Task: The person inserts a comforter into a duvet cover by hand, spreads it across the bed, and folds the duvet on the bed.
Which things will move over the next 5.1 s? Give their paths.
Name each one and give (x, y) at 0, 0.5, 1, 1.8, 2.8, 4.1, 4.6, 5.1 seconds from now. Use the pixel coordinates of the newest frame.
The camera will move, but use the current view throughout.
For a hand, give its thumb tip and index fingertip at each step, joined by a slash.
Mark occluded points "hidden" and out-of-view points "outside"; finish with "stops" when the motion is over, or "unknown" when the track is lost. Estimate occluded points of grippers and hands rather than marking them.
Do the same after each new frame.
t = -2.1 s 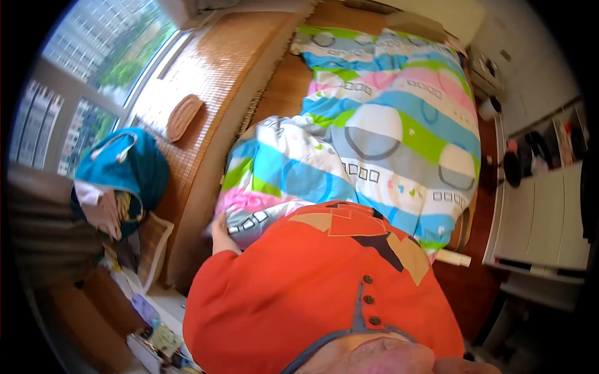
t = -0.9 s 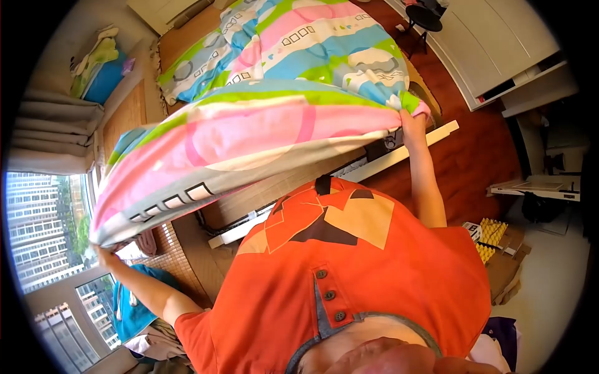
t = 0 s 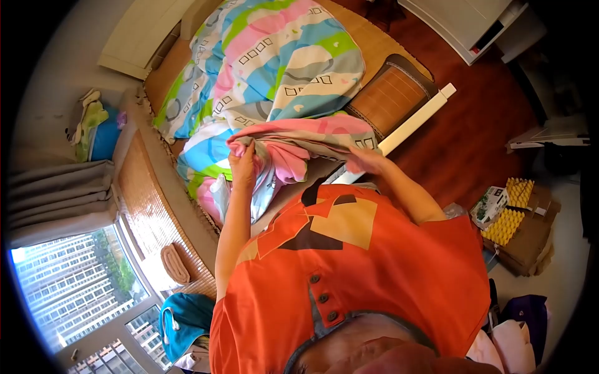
colorful striped duvet: (262, 98) (248, 107) (290, 109) (261, 138) (197, 146) (236, 143) (237, 151) (215, 162)
left hand: (253, 143)/(246, 146) (225, 180)/(218, 176) (290, 192)/(281, 171) (336, 189)/(311, 157) (179, 183)/(174, 177) (216, 237)/(211, 232) (227, 203)/(225, 194) (236, 222)/(222, 218)
right hand: (351, 143)/(345, 160) (305, 120)/(305, 120) unknown

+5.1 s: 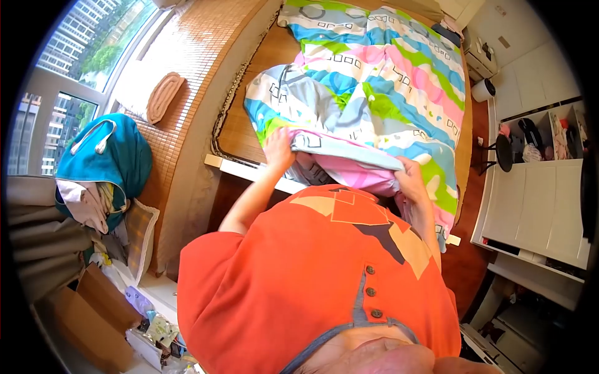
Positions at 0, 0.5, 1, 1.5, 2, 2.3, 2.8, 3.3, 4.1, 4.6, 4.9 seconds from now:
colorful striped duvet: (365, 103) (356, 102) (343, 108) (341, 113) (320, 116) (319, 116) (307, 89) (332, 110) (426, 122) (364, 90) (335, 105)
left hand: (291, 144)/(288, 127) (305, 120)/(313, 119) (228, 141)/(234, 136) (220, 197)/(230, 196) (254, 155)/(228, 173) (245, 185)/(245, 188) (185, 48)/(193, 43) (212, 213)/(213, 215) (411, 266)/(408, 268) (231, 92)/(225, 89) (183, 198)/(183, 199)
right hand: (398, 171)/(390, 160) (448, 208)/(442, 205) (410, 203)/(400, 196) (402, 196)/(391, 190) (407, 206)/(395, 199) (409, 214)/(397, 205) (384, 210)/(378, 202) (366, 211)/(360, 208) (415, 251)/(415, 244) (376, 204)/(380, 198) (345, 189)/(347, 182)

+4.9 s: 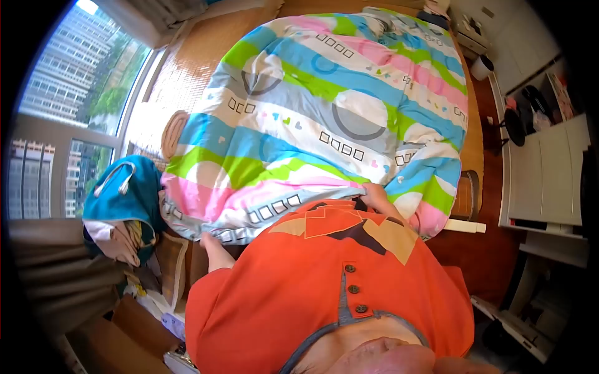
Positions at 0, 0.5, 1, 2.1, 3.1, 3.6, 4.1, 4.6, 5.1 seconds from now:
colorful striped duvet: (337, 117) (360, 110) (402, 121) (436, 162) (466, 203) (474, 181) (359, 111) stops
left hand: (209, 226)/(209, 227) (284, 175)/(272, 162) (374, 166)/(378, 162) (396, 216)/(410, 209) (452, 270)/(456, 255) (469, 241)/(471, 227) (499, 219)/(497, 207) (515, 206)/(511, 196) (519, 198)/(512, 190)
right hand: (360, 197)/(361, 190) (364, 183)/(365, 178) (401, 214)/(406, 207) (547, 267)/(551, 262) (473, 293)/(473, 289) (494, 287)/(494, 283) (522, 253)/(520, 250) (538, 221)/(536, 220) (538, 192)/(535, 192)

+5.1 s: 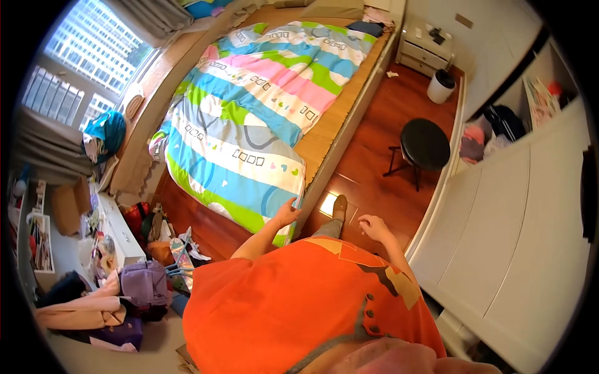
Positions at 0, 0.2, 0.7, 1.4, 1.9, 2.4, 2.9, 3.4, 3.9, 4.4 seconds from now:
colorful striped duvet: (248, 112) (248, 112) (248, 112) (248, 112) (248, 112) (248, 112) (291, 64) outside (292, 27) (314, 4)
left hand: (301, 211)/(296, 197) (303, 183)/(297, 173) (317, 122)/(311, 116) (330, 68)/(320, 68) (327, 56)/(317, 61) (355, 58)/(344, 62) (361, 64)/(350, 68) (336, 28)/(326, 25) (327, 14)/(322, 14) outside
right hand: (362, 223)/(360, 222) (373, 185)/(372, 186) (388, 117)/(386, 120) (385, 52)/(383, 56) (376, 30)/(376, 34) (376, 38)/(378, 42) (356, 38)/(357, 43) outside outside outside

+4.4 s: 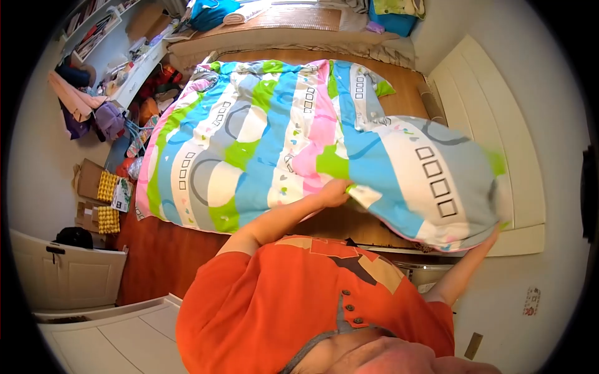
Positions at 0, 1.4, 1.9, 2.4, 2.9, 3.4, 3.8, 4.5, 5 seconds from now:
colorful striped duvet: (290, 145) (231, 146) (315, 142) (314, 144) (287, 142) (270, 139) (260, 140) (271, 144) (281, 148)
left hand: (350, 192)/(354, 187) (256, 210)/(258, 217) (378, 205)/(378, 203) (343, 227)/(342, 219) (346, 208)/(344, 203) (278, 197)/(281, 193) (184, 207)/(184, 207) (139, 197)/(140, 196) (153, 206)/(151, 204)
right hand: (492, 219)/(488, 213) (258, 153)/(257, 151) (521, 254)/(518, 257) (484, 247)/(483, 246) (432, 180)/(442, 175) (347, 195)/(343, 192) (399, 195)/(389, 183) (434, 206)/(429, 192) (440, 205)/(439, 198)

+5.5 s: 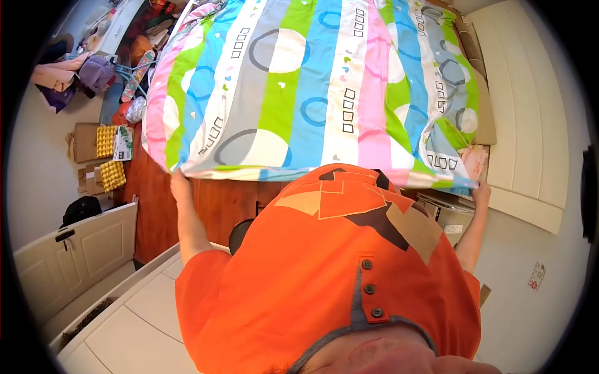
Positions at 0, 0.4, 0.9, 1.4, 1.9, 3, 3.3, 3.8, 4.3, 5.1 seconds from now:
colorful striped duvet: (314, 84) (311, 74) (316, 83) (328, 80) (301, 50) (319, 62) (319, 62) (319, 62) (127, 95) (129, 64)
left hand: (181, 172)/(181, 172) (159, 147)/(154, 141) (158, 158)/(157, 151) (155, 180)/(155, 172) (197, 59)/(193, 46) (171, 186)/(165, 186) (159, 184)/(156, 184) (145, 202)/(144, 199) (123, 171)/(131, 170) (105, 107)/(110, 105)
right hand: (476, 184)/(477, 184) (487, 205)/(488, 198) (459, 228)/(457, 223) (461, 223)/(464, 224) (431, 83)/(438, 69) (255, 139)/(254, 133) (194, 139)/(196, 139) (163, 145)/(170, 143) (120, 125)/(122, 127) (104, 91)/(104, 97)

